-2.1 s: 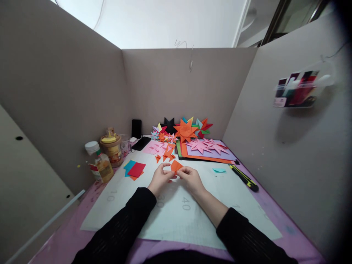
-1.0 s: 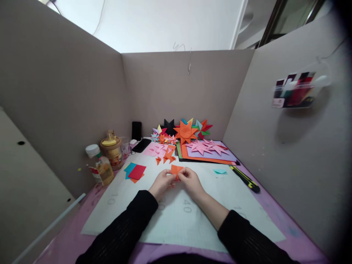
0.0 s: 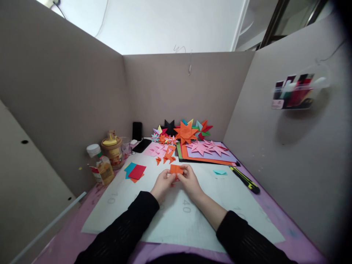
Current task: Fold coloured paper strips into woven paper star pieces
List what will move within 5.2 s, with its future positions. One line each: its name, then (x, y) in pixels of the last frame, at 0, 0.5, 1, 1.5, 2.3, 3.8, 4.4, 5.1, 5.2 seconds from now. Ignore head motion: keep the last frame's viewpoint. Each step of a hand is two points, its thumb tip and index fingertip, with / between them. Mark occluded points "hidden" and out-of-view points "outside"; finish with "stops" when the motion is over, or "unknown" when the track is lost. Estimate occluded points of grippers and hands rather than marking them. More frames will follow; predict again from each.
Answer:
left hand: (178, 173)/(174, 174) (178, 173)/(174, 174) (177, 177)/(177, 175) (175, 177)/(175, 180) (176, 177)/(172, 173) (179, 178)/(175, 182) (177, 175)/(175, 179) (172, 176)/(172, 177) (172, 176)/(172, 178)

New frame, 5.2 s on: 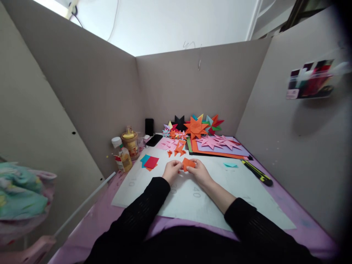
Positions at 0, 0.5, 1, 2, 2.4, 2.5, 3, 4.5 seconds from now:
small orange paper square: (188, 164) (188, 165) (190, 163) (188, 162) (188, 162) (188, 162) (184, 158) (182, 161)
left hand: (183, 165)/(183, 166) (181, 165)/(182, 167) (187, 168)/(185, 169) (186, 167)/(184, 171) (187, 167)/(184, 171) (187, 167)/(184, 171) (183, 164)/(181, 169) (183, 165)/(179, 157)
right hand: (187, 167)/(191, 161) (186, 168)/(190, 163) (188, 167)/(192, 162) (187, 166)/(191, 161) (187, 166)/(192, 161) (187, 165)/(192, 161) (193, 162)/(197, 158) (188, 164)/(189, 158)

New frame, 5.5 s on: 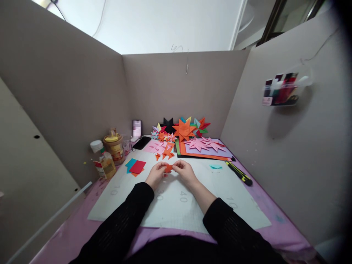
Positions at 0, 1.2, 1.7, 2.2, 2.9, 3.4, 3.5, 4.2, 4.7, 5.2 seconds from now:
left hand: (169, 166)/(168, 166) (169, 166)/(169, 169) (172, 170)/(172, 172) (168, 166)/(167, 169) (171, 168)/(170, 168) (171, 169)/(169, 163) (170, 169)/(168, 163) (170, 167)/(168, 164) (171, 168)/(170, 167) (171, 166)/(169, 169)
right hand: (173, 166)/(174, 167) (177, 163)/(179, 160) (173, 165)/(173, 168) (172, 169)/(172, 173) (172, 168)/(174, 163) (174, 167)/(175, 165) (174, 167)/(176, 165) (172, 167)/(174, 166) stops

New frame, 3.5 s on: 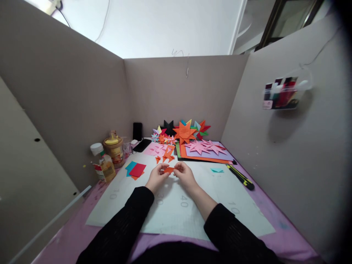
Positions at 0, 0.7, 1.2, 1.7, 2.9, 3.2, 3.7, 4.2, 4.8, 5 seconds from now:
small orange paper square: (169, 170) (170, 171) (169, 171) (170, 173) (172, 178) (164, 170) (171, 170) stops
left hand: (171, 173)/(169, 166) (171, 170)/(168, 167) (172, 171)/(170, 170) (171, 170)/(169, 173) (171, 172)/(170, 175) (160, 164)/(160, 167) (167, 168)/(168, 163) (169, 171)/(169, 166) stops

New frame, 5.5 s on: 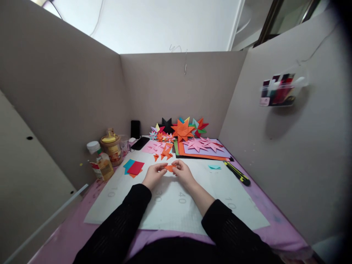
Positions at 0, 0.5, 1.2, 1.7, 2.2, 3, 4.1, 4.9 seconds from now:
left hand: (168, 170)/(168, 164) (168, 170)/(168, 164) (167, 170)/(168, 165) (165, 167)/(163, 165) (165, 167)/(163, 166) (168, 168)/(167, 171) (168, 172)/(169, 175) (163, 167)/(163, 170)
right hand: (173, 169)/(173, 165) (173, 169)/(173, 165) (173, 169)/(172, 166) (171, 166)/(172, 162) (172, 168)/(174, 165) (171, 168)/(171, 163) (170, 171)/(173, 157) (176, 166)/(177, 161)

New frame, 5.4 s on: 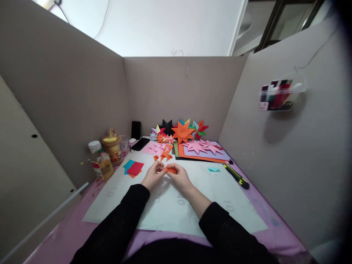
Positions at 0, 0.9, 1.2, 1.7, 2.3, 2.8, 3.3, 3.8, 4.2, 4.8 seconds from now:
right hand: (168, 172)/(168, 168) (170, 169)/(170, 170) (170, 169)/(170, 167) (172, 166)/(173, 167) (173, 166)/(173, 166) (173, 165)/(174, 166) (174, 166)/(175, 168) (171, 169)/(172, 172) (173, 167)/(176, 163) (173, 166)/(173, 166)

